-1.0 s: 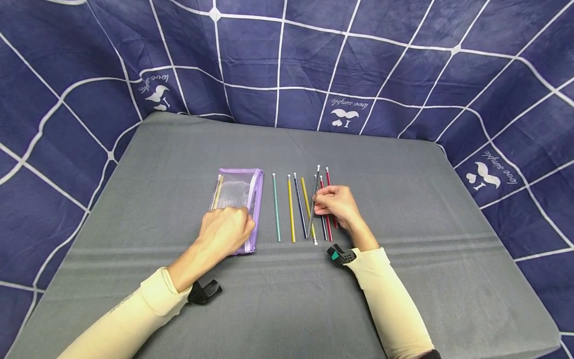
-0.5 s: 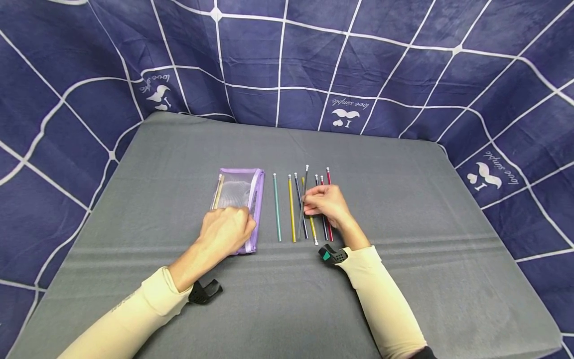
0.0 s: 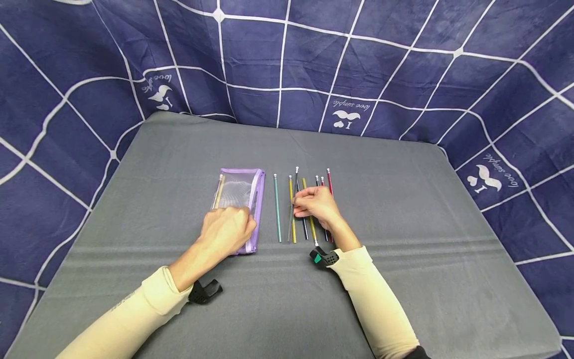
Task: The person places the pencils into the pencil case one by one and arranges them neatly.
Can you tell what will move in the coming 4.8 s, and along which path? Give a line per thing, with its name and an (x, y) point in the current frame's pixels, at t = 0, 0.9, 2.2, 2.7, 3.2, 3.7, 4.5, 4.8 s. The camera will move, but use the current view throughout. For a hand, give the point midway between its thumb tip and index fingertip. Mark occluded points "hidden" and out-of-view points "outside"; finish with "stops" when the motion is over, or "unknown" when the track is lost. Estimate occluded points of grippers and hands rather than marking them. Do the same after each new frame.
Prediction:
dark gray pencil: (292, 203) (276, 207) (263, 211) (257, 211) hidden hidden hidden hidden
right hand: (290, 202) (273, 203) (257, 207) (252, 206) (249, 203) (250, 201) (270, 201) (276, 200)

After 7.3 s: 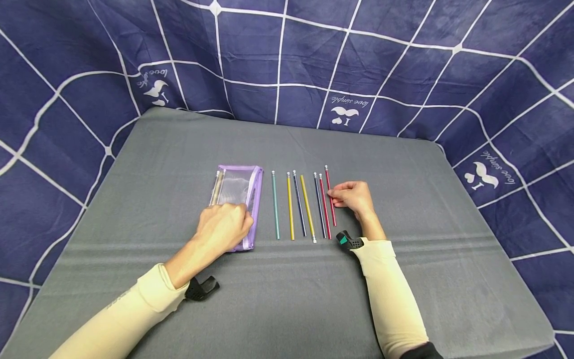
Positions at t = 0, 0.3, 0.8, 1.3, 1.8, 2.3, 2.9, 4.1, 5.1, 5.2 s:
red pencil: (331, 196) (331, 196) (329, 196) (329, 196) (330, 197) (333, 199) (335, 198) (315, 196) (306, 199) (305, 199)
right hand: (329, 193) (328, 194) (327, 197) (327, 196) (328, 198) (331, 199) (334, 196) (313, 196) (303, 199) (302, 200)

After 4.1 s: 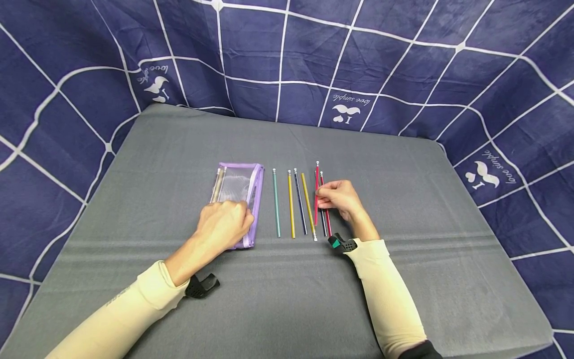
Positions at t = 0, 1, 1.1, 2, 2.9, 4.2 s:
red pencil: (317, 194) (307, 197) (306, 197) (293, 199) (278, 203) (256, 204)
right hand: (315, 194) (304, 197) (304, 198) (290, 199) (273, 204) (251, 203)

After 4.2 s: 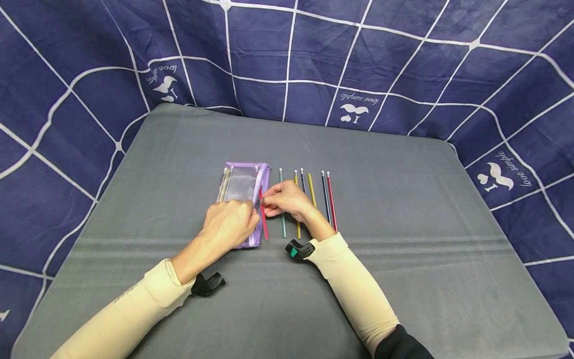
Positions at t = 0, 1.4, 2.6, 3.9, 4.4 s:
red pencil: (263, 204) (230, 200) stops
right hand: (257, 203) (254, 200) (272, 199) (303, 196) (309, 196)

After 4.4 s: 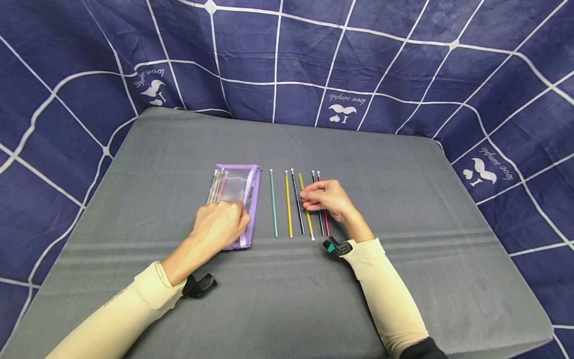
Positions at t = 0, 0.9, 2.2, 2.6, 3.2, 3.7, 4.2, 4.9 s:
red pencil: (324, 203) (324, 203) (323, 204) (324, 204) (325, 204) (326, 203) (323, 200) (311, 199)
right hand: (299, 196) (319, 190) (320, 197) (320, 197) (322, 198) (324, 196) (321, 193) (309, 192)

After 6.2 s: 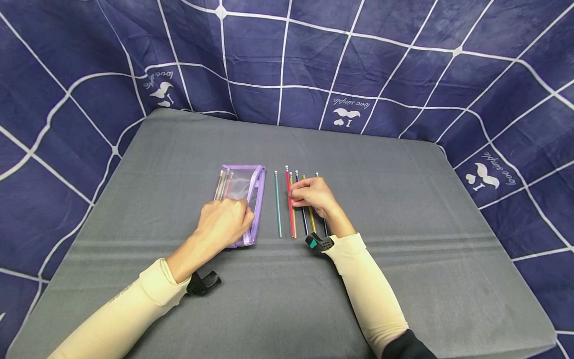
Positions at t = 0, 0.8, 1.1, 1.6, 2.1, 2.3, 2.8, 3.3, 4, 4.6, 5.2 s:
red pencil: (291, 201) (278, 203) (275, 205) (269, 206) (264, 206) (261, 205) (252, 203) (227, 200) stops
right hand: (287, 194) (274, 196) (270, 197) (264, 198) (258, 197) (255, 197) (248, 194) (247, 192) (254, 192) (259, 192) (271, 192)

